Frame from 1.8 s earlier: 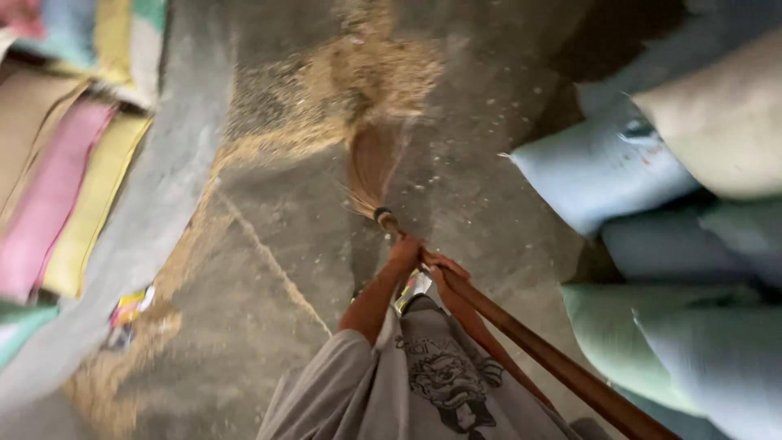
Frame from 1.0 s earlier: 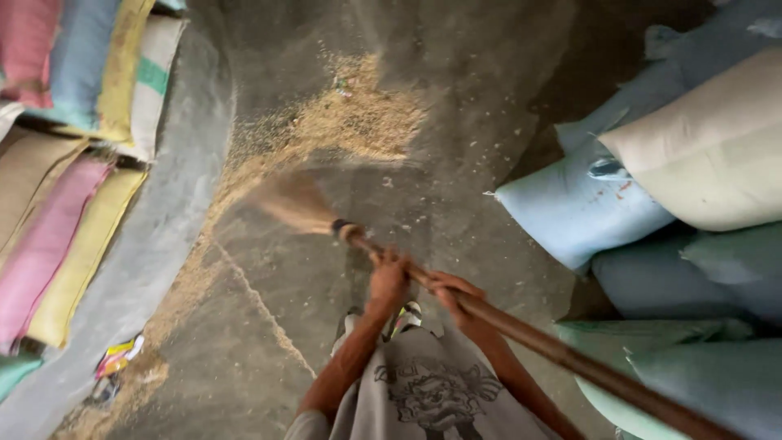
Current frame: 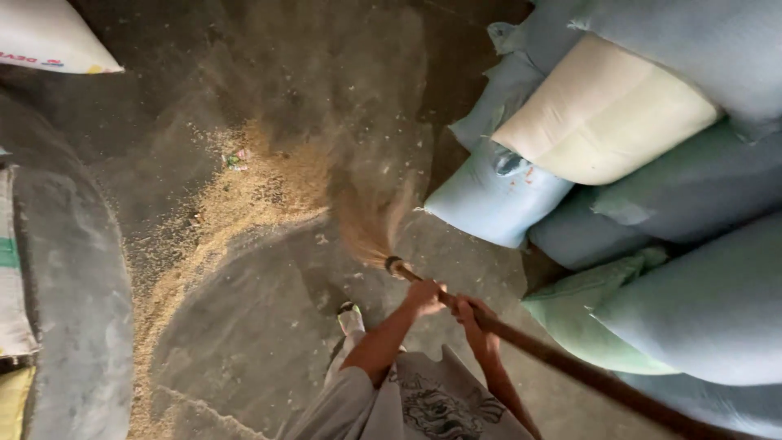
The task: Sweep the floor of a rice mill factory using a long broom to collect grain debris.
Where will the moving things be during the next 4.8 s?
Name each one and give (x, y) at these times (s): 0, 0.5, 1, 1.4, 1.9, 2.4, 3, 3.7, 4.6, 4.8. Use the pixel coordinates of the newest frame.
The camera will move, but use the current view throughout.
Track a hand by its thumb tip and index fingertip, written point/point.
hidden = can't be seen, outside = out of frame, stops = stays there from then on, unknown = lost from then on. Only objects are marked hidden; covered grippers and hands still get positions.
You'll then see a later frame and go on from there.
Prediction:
long-handled straw broom: (450, 301) (371, 257) (341, 260) (458, 217) (465, 193) (374, 189) (317, 172) (399, 153) (300, 129) (321, 91)
left hand: (448, 306)/(442, 299) (333, 286)/(325, 283) (337, 267)/(330, 260) (459, 226)/(450, 215) (454, 200)/(451, 194) (324, 227)/(321, 226) (310, 191)/(308, 191) (398, 163)/(391, 157) (256, 183)/(255, 185) (266, 147)/(261, 145)
right hand: (462, 304)/(459, 300) (326, 269)/(325, 267) (355, 248)/(348, 245) (491, 215)/(487, 211) (475, 181)/(471, 180) (335, 194)/(332, 196) (320, 149)/(313, 150) (407, 147)/(407, 144) (260, 138)/(257, 146) (275, 88)/(267, 96)

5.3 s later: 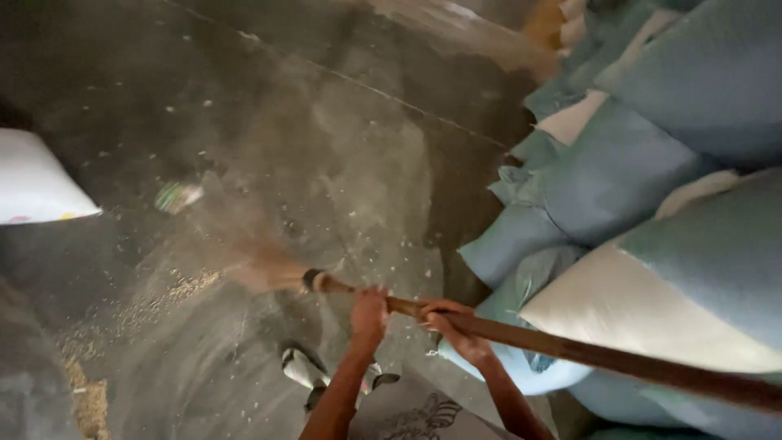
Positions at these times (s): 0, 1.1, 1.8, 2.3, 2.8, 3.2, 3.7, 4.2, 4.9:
long-handled straw broom: (409, 308) (254, 301) (327, 210) (359, 194) (259, 186) (170, 192) (241, 156) (185, 185) (168, 254)
left hand: (385, 305)/(383, 292) (228, 344)/(215, 343) (308, 217)/(304, 216) (360, 199)/(357, 195) (233, 232)/(228, 232) (180, 219)/(176, 215) (248, 168)/(244, 167) (194, 195)/(189, 199) (164, 316)/(156, 317)
right hand: (430, 317)/(422, 312) (194, 325)/(192, 328) (368, 203)/(369, 207) unknown

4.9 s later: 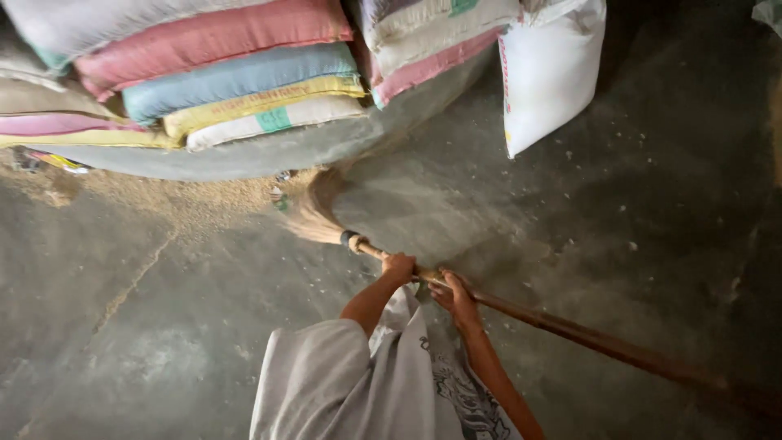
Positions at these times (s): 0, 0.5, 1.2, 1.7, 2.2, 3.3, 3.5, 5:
long-handled straw broom: (470, 295) (366, 337) outside (300, 346) (184, 351) outside outside outside
left hand: (411, 276)/(412, 266) (357, 320)/(355, 313) (401, 425)/(406, 417) (268, 305)/(269, 301) (146, 317)/(149, 307) outside outside/(182, 431) outside
right hand: (449, 274)/(443, 268) (398, 357)/(388, 347) outside (259, 332)/(268, 321) (121, 341)/(130, 331) outside outside outside

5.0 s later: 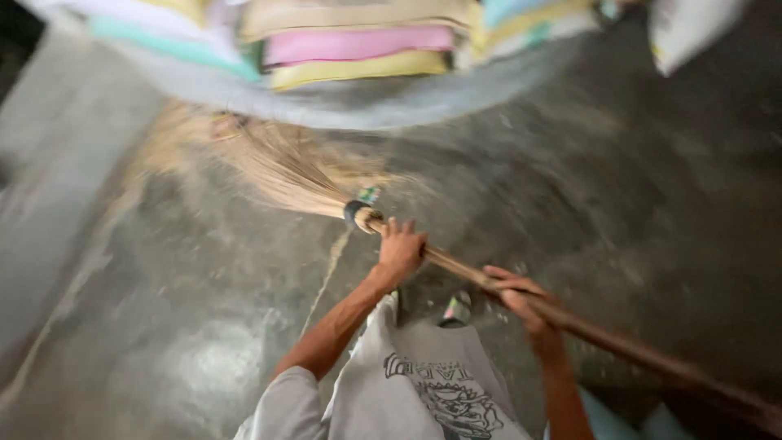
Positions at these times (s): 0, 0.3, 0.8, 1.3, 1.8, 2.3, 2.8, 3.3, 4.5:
long-handled straw broom: (458, 269) (576, 296) (665, 274) (572, 260) (454, 257) (484, 322) (427, 373) (317, 346) (248, 266)
left hand: (421, 252)/(423, 241) (539, 282)/(545, 269) (638, 269)/(647, 259) (528, 241)/(529, 235) (421, 246)/(424, 238) (468, 301)/(473, 295) (413, 343)/(418, 331) (302, 292)/(307, 280) (233, 227)/(238, 221)
right hand: (508, 295)/(495, 287) (651, 338)/(631, 328) (711, 291)/(700, 283) (563, 236)/(553, 233) (512, 264)/(497, 261) (516, 352)/(509, 342) (417, 345)/(418, 339) (274, 329)/(279, 315) (216, 233)/(222, 231)

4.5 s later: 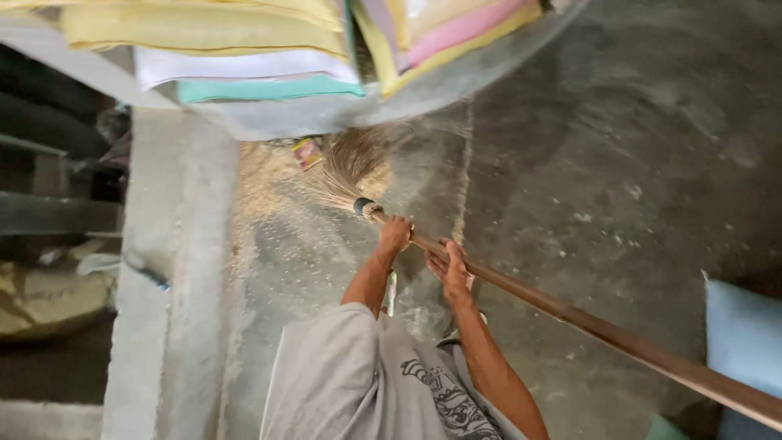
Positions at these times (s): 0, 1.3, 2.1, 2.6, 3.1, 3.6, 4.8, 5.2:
long-handled straw broom: (464, 264) (503, 405) (411, 349) (410, 382) (488, 439) (419, 410) (370, 406) (351, 419)
left hand: (411, 234)/(410, 228) (478, 366)/(482, 355) (373, 311)/(375, 306) (393, 355)/(393, 342) (474, 407)/(476, 400) (377, 372)/(377, 366) (366, 393)/(359, 390) (322, 433)/(314, 430)
right hand: (451, 243)/(443, 239) outside (397, 338)/(393, 327) (442, 420)/(434, 400) outside (391, 418)/(392, 405) (386, 439)/outside outside

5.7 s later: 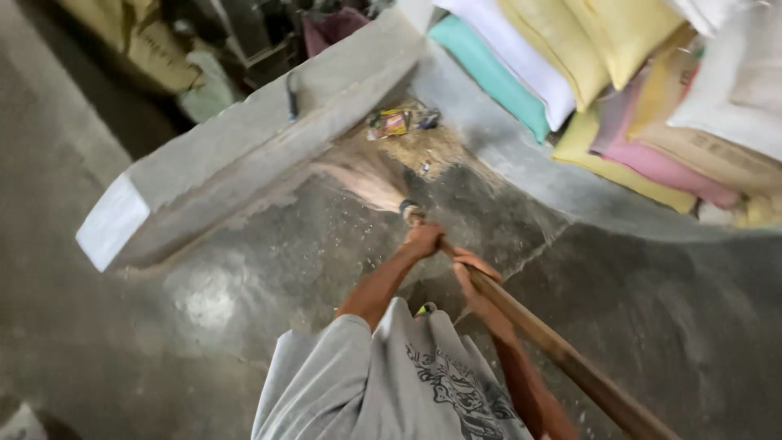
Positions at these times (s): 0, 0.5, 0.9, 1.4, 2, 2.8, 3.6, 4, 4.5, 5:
long-handled straw broom: (470, 273) (492, 287) (450, 359) (534, 376) (540, 369) (493, 349) (441, 294) (381, 341) (348, 317) (284, 330)
left hand: (440, 242)/(441, 235) (471, 276)/(474, 264) (424, 346)/(421, 339) (489, 354)/(483, 350) (502, 337)/(497, 332) (463, 341)/(463, 338) (425, 296)/(416, 290) (335, 374)/(333, 372) (345, 323)/(342, 321) (300, 323)/(292, 323)
right hand: (457, 266)/(454, 259) (518, 325)/(514, 318) (487, 396)/(478, 388) (540, 412)/(534, 405) (591, 435)/(583, 424) (514, 386)/(508, 378) (479, 307)/(467, 300) (364, 388)/(356, 387) (346, 343)/(339, 339) (304, 352)/(298, 349)

